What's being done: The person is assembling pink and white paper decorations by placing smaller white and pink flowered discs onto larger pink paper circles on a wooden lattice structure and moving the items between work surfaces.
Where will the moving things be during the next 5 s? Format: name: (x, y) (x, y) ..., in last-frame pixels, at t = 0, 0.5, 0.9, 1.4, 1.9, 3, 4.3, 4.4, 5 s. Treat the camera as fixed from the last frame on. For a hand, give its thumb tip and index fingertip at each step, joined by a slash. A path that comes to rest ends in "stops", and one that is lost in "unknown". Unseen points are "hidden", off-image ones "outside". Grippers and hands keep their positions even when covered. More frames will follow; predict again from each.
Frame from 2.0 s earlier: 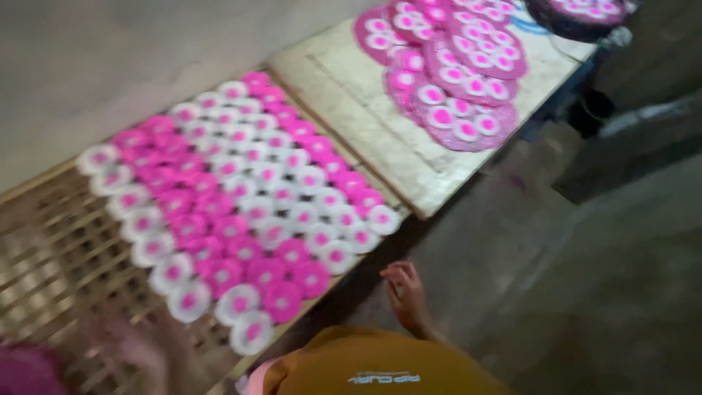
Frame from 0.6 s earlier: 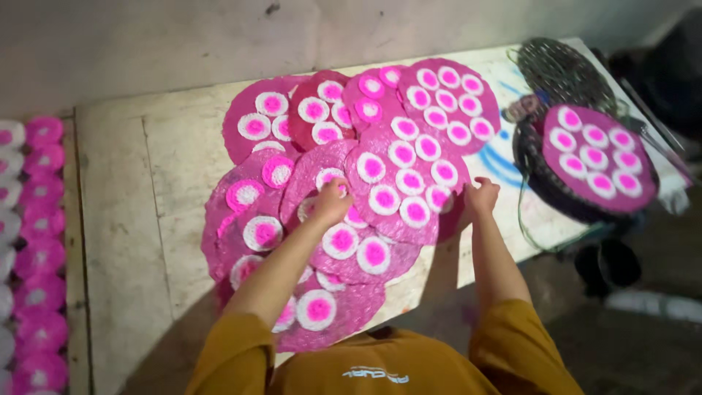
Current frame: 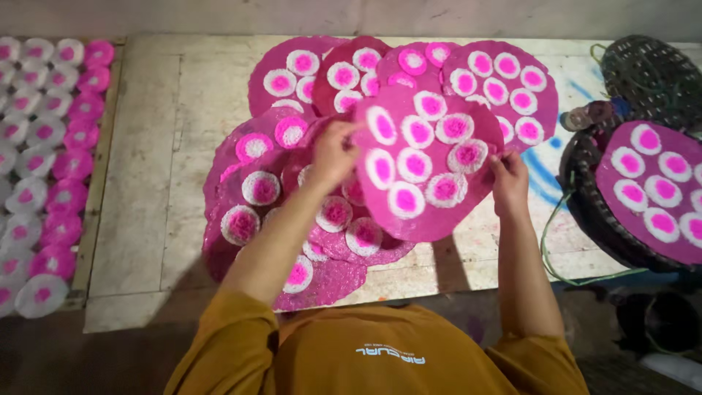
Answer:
round pink sheet: (426, 162) (375, 195) (400, 188) (328, 238) (315, 252) outside outside stops
white disc with pink center: (467, 156) (427, 206) (436, 190) (372, 235) (351, 255) outside outside outside outside
white disc with pink center: (445, 190) (404, 231) (411, 220) (356, 270) (335, 293) outside hidden hidden outside
white disc with pink center: (454, 128) (422, 174) (429, 166) (356, 205) (328, 229) outside outside stops
white disc with pink center: (430, 105) (406, 143) (411, 146) (329, 180) (297, 204) outside outside stops
white disc with pink center: (417, 132) (388, 169) (394, 166) (321, 208) (304, 222) outside outside stops
white disc with pink center: (382, 125) (342, 166) (360, 156) (275, 223) (256, 236) outside outside stops
white disc with pink center: (414, 165) (378, 199) (386, 197) (322, 245) (306, 261) outside outside stops
white disc with pink center: (381, 168) (337, 204) (354, 198) (282, 267) (268, 279) outside outside stops
white disc with pink center: (405, 200) (365, 231) (373, 229) (318, 287) (298, 308) outside outside stops
left hand: (355, 154)/(364, 131) (310, 175)/(302, 161) (340, 157)/(334, 143) (250, 239)/(242, 230) (224, 269)/(213, 256) outside outside outside outside
right hand: (492, 157)/(493, 160) (444, 215)/(451, 205) (451, 194)/(458, 180) (392, 240)/(397, 216) (374, 268)/(370, 257) outside outside outside outside

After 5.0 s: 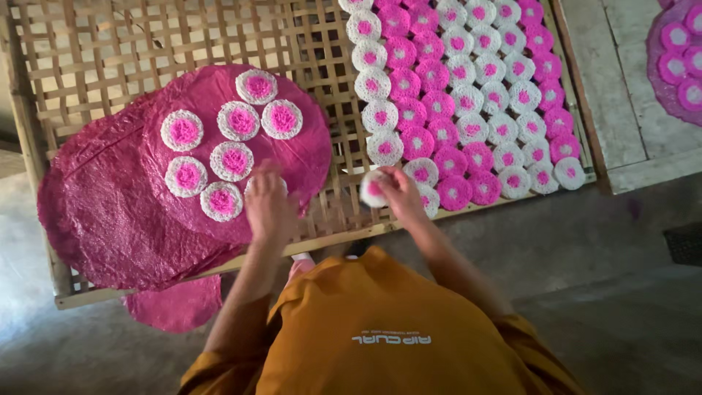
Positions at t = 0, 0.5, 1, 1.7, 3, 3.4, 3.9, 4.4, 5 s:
white disc with pink center: (376, 189) (390, 178) (396, 157) stops
white disc with pink center: (265, 189) (278, 196) (362, 219) (400, 177) stops
white disc with pink center: (282, 118) (282, 118) (282, 118) (282, 118) outside stops
white disc with pink center: (256, 86) (256, 86) (256, 86) (256, 86) (261, 35) (250, 28) outside outside outside
white disc with pink center: (238, 121) (238, 121) (238, 121) (238, 121) (238, 121) (238, 121) (238, 121) (259, 100) (335, 4)
left hand: (301, 189)/(269, 161) (269, 195)/(268, 186) (346, 219)/(338, 208) (319, 201)/(311, 187) (276, 63)/(272, 56) (242, 24)/(249, 24) (251, 70)/(238, 40) (266, 94)/(256, 83) (261, 32)/(255, 17)
right hand: (378, 181)/(377, 172) (392, 175)/(395, 158) (367, 217)/(366, 215) (358, 184)/(353, 165) outside outside outside (291, 58)/(289, 67) outside

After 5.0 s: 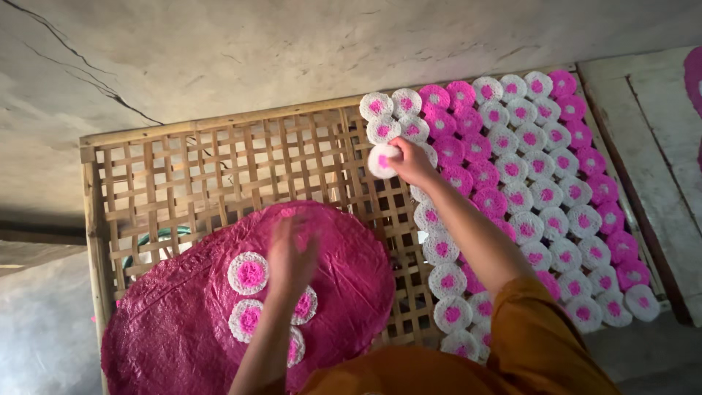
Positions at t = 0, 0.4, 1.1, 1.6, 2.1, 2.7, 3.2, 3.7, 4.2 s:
white disc with pink center: (384, 161) (382, 162) (391, 179) stops
white disc with pink center: (248, 273) (256, 271) (390, 202) (396, 210) stops
white disc with pink center: (301, 304) (301, 304) (301, 304) (306, 311) (404, 236) (401, 243) stops
white disc with pink center: (248, 319) (248, 319) (248, 319) (248, 319) (248, 319) (269, 316) (364, 298) (401, 251) (410, 262)
white disc with pink center: (291, 346) (291, 346) (291, 346) (291, 346) (291, 346) (291, 346) (291, 346) (284, 351) (293, 368)
left hand: (316, 228)/(311, 211) (261, 284)/(240, 276) (318, 302)/(307, 270) (301, 324)/(296, 316) (296, 326)/(282, 299) (275, 331)/(262, 328) (289, 361)/(249, 327) (285, 368)/(272, 338) (280, 384)/(276, 382)
right hand: (387, 162)/(388, 152) (365, 172)/(368, 155) (391, 202)/(391, 188) (361, 248)/(363, 244) (403, 235)/(404, 220) (331, 296)/(331, 292) (363, 307)/(362, 301) (406, 254)/(411, 242) (312, 359)/(306, 343)

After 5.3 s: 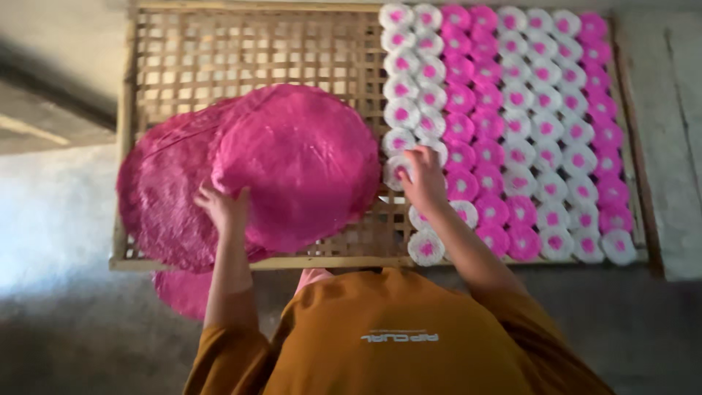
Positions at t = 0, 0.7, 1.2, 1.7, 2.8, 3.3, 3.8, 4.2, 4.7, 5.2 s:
round pink sheet: (296, 165) (214, 188) (218, 191) (180, 182) (582, 151) (530, 211) outside outside stops
stack of round pink sheets: (175, 189) hidden hidden (168, 187) (574, 164) (521, 219) outside outside stops
white disc with pink center: (399, 172) (374, 185) stops
white disc with pink center: hidden (294, 160) (294, 160) (294, 160) (294, 160) (294, 160) (294, 160) (294, 160) (303, 161) (348, 211)
left hand: (246, 186)/(205, 181) (186, 216)/(141, 213) (178, 227)/(129, 224) (127, 203)/(118, 187) (535, 131)/(531, 85) (510, 192)/(480, 150) (564, 177)/(566, 155) (316, 174)/(306, 160) (296, 160)/(291, 142) (311, 198)/(306, 178)
right hand: (401, 173)/(406, 155) (366, 189)/(365, 180) (305, 186)/(303, 181) (296, 189)/(298, 183) (624, 247)/(588, 226) (597, 251)/(616, 234) outside (659, 223)/(689, 222) (379, 192)/(381, 183) (353, 216)/(356, 198)

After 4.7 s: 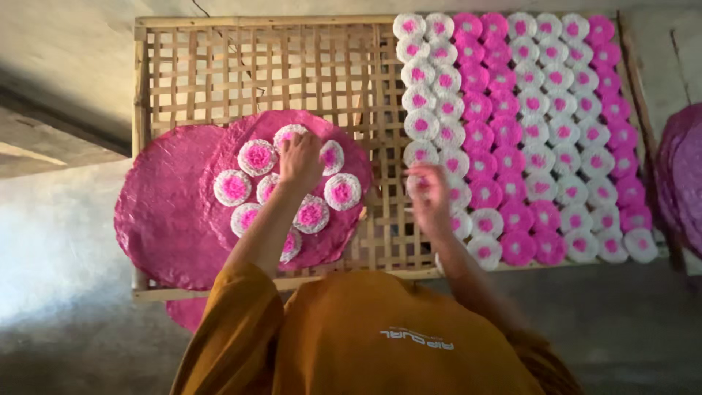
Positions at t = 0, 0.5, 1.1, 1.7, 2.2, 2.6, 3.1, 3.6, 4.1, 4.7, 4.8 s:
white disc with pink center: (330, 157) (371, 204) (392, 204) (397, 207) stops
white disc with pink center: (342, 191) (342, 191) (316, 179) (386, 239) (397, 240) stops
white disc with pink center: (291, 139) (291, 139) (291, 139) (291, 139) (291, 139) (272, 131) (319, 122) (361, 20) stops
white disc with pink center: (257, 157) (257, 157) (257, 157) (257, 157) (257, 157) (257, 157) (257, 157) (230, 120) (264, 67) (349, 22) (349, 19)
white disc with pink center: (271, 189) (271, 189) (271, 189) (271, 189) (271, 189) (271, 189) (271, 189) (271, 189) (271, 189) (247, 160) (248, 160)
left hand: (321, 157)/(315, 140) (343, 191)/(336, 172) (309, 183)/(302, 173) (347, 247)/(338, 232) (279, 194)/(269, 187) (267, 134)/(250, 118) (275, 128)/(264, 117) (226, 127)/(215, 126) (264, 70)/(263, 66) (246, 144)/(241, 123) (244, 150)/(242, 132)
right hand: (409, 182)/(410, 174) (378, 208)/(378, 191) (398, 208)/(409, 186) (393, 245)/(393, 224) (390, 234)/(394, 217) (325, 195)/(325, 183) (316, 110)/(317, 108) (363, 4)/outside (297, 46)/(291, 56) (350, 15)/(353, 1) (348, 15)/outside

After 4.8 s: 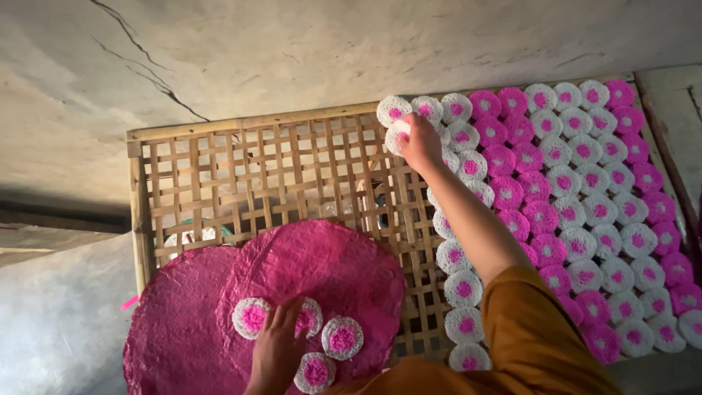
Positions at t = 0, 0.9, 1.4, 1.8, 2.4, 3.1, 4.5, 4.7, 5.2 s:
round pink sheet: (313, 305) (313, 305) (313, 305) (330, 339) (335, 346) (323, 326) (323, 326) (323, 326) (322, 355)
white disc with pink center: (400, 138) (418, 167) stops
white disc with pink center: (306, 317) (424, 193) (429, 199) (427, 212) stops
white disc with pink center: (252, 317) (264, 337) (270, 338) (285, 344) (269, 368) (430, 222) (426, 234) stops
white disc with pink center: (342, 337) (342, 337) (342, 337) (342, 337) (352, 349) (364, 364) (430, 256) (436, 279) (436, 279)
white disc with pink center: (288, 393) (288, 393) (288, 393) (288, 393) (288, 393) (288, 393) (285, 386) (294, 390) outside
left hand: (308, 326)/(302, 298) (280, 362)/(254, 348) (268, 365)/(249, 351) (271, 332)/(260, 318) outside/(244, 389) (358, 378)/(343, 347) outside/(261, 379) outside/(273, 389) outside
right hand: (401, 136)/(406, 120) (428, 191)/(431, 181) (423, 205)/(429, 187) (304, 340)/(298, 337) outside/(271, 372) (433, 220)/(439, 208) (434, 255)/(441, 236) (410, 294)/(415, 287) outside

